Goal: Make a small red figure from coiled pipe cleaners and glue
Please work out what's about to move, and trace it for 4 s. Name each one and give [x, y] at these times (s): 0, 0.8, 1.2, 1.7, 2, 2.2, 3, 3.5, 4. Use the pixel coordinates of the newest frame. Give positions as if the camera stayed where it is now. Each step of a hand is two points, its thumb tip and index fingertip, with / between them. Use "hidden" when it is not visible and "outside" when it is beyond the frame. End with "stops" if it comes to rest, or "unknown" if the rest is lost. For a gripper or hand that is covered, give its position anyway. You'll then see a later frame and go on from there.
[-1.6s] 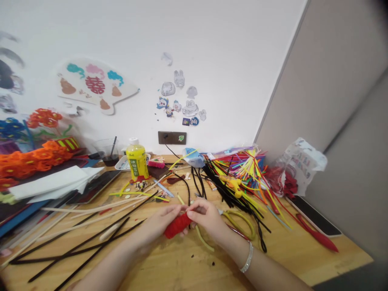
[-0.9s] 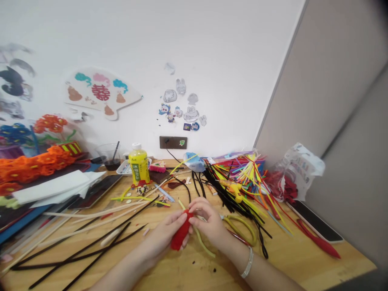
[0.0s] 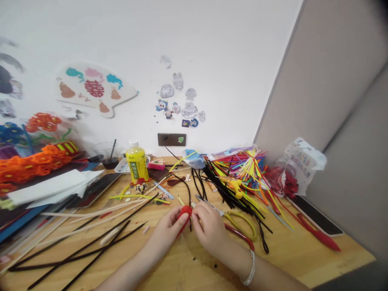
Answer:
yellow hot glue gun: [234, 187] [234, 187] [234, 187] [234, 187] [234, 187] [234, 187] [233, 182] [236, 176] [240, 175]
left hand: [193, 212]/[192, 214] [190, 211]/[191, 208] [192, 223]/[190, 216] [186, 215]/[185, 220] [190, 213]/[190, 212] [189, 211]/[189, 216] [182, 204]/[181, 200] [180, 202]/[181, 199] [183, 202]/[181, 200]
right hand: [195, 215]/[191, 222] [196, 206]/[194, 214] [196, 205]/[196, 213] [194, 214]/[191, 221] [193, 214]/[192, 222] [193, 213]/[193, 222] [233, 187]/[238, 186] [232, 178]/[236, 180] [236, 177]/[239, 178]

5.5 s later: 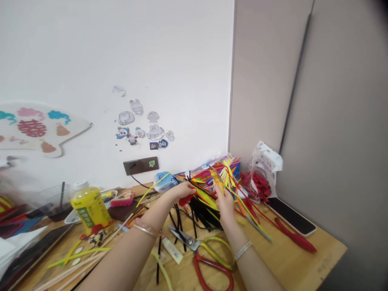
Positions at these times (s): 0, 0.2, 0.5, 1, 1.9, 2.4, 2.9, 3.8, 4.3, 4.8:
red coiled pipe cleaner body: [186, 198] [179, 191] [142, 246] [125, 262] [121, 265] [120, 266] [120, 262] outside outside [147, 275]
yellow hot glue gun: hidden [214, 182] [181, 205] [171, 217] [168, 218] [168, 217] [169, 217] [193, 211] stops
left hand: [196, 182]/[198, 183] [184, 181]/[185, 183] [143, 228]/[148, 224] [123, 244]/[130, 237] [120, 244]/[128, 240] [120, 243]/[127, 241] [120, 242]/[125, 239] [148, 267]/[160, 279] [151, 267]/[162, 288] [150, 271]/[153, 264]

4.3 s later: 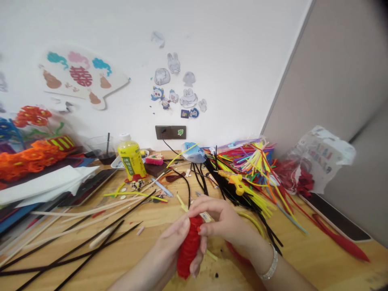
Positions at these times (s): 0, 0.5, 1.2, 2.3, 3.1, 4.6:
red coiled pipe cleaner body: [190, 247] [190, 224] [194, 219] [195, 227] [192, 235] [194, 236]
left hand: [193, 219]/[203, 238] [193, 222]/[192, 217] [184, 227]/[192, 228] [194, 228]/[198, 234] [194, 229]/[195, 247] [199, 222]/[205, 220]
right hand: [198, 236]/[189, 218] [191, 232]/[188, 214] [194, 228]/[190, 213] [196, 235]/[193, 218] [195, 239]/[190, 222] [194, 224]/[190, 218]

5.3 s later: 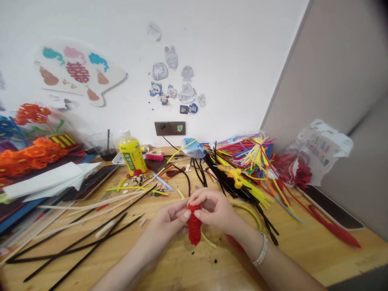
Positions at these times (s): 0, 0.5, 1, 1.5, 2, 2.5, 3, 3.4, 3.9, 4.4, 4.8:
red coiled pipe cleaner body: [195, 224] [194, 223] [194, 224] [192, 226] [193, 226] [190, 197] [178, 195] [178, 196] [178, 192] [181, 190] [185, 191]
left hand: [199, 213]/[204, 203] [197, 209]/[202, 200] [196, 210]/[201, 201] [196, 210]/[198, 202] [197, 210]/[195, 200] [192, 204]/[184, 194] [173, 189]/[174, 179] [175, 191]/[175, 181] [174, 190]/[170, 181] [177, 192]/[170, 183] [180, 194]/[175, 184]
right hand: [195, 213]/[193, 209] [195, 211]/[193, 206] [194, 211]/[193, 205] [194, 213]/[192, 207] [193, 215]/[194, 207] [198, 196]/[199, 184] [184, 213]/[184, 198] [181, 215]/[181, 200] [184, 207]/[185, 195] [192, 199]/[190, 187] [197, 197]/[195, 181]

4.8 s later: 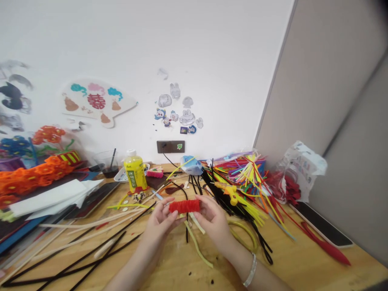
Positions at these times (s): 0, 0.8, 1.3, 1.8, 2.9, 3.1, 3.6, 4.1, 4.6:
red coiled pipe cleaner body: [184, 207] [187, 227] [188, 228] [187, 228] [182, 214] [180, 212] [180, 212] [179, 214] [182, 223]
left hand: [180, 210]/[175, 200] [194, 226]/[195, 227] [193, 225]/[195, 232] [192, 222]/[195, 226] [182, 209]/[176, 205] [178, 206]/[177, 205] [184, 214]/[179, 203] [183, 216]/[182, 205] [190, 224]/[190, 220]
right hand: [195, 213]/[194, 198] [194, 221]/[184, 210] [193, 222]/[183, 211] [193, 223]/[182, 212] [192, 215]/[189, 205] [191, 214]/[189, 208] [190, 216]/[190, 212] [190, 218]/[190, 214] [190, 217]/[186, 209]

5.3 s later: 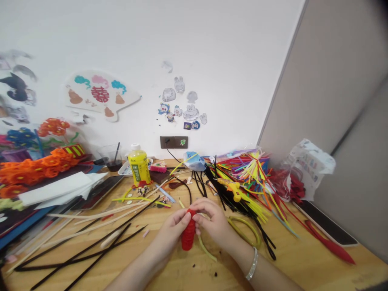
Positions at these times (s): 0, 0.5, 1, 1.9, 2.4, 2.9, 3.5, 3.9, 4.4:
red coiled pipe cleaner body: [189, 230] [187, 229] [187, 234] [176, 224] [173, 227] [172, 215] [176, 217] stops
small figure head with red hat: [142, 189] [142, 189] [142, 189] [142, 189] [143, 189] [183, 181] [182, 192] stops
left hand: [195, 213]/[199, 220] [192, 211]/[197, 220] [192, 212]/[194, 225] [184, 203]/[182, 211] [181, 203]/[182, 210] [174, 197]/[179, 206] [181, 202]/[182, 208] stops
right hand: [193, 216]/[190, 211] [192, 215]/[189, 211] [191, 218]/[189, 216] [180, 194]/[174, 190] [136, 192]/[145, 187] [180, 177]/[181, 179] [180, 187]/[182, 189] [181, 188]/[180, 191] [180, 191]/[179, 191]

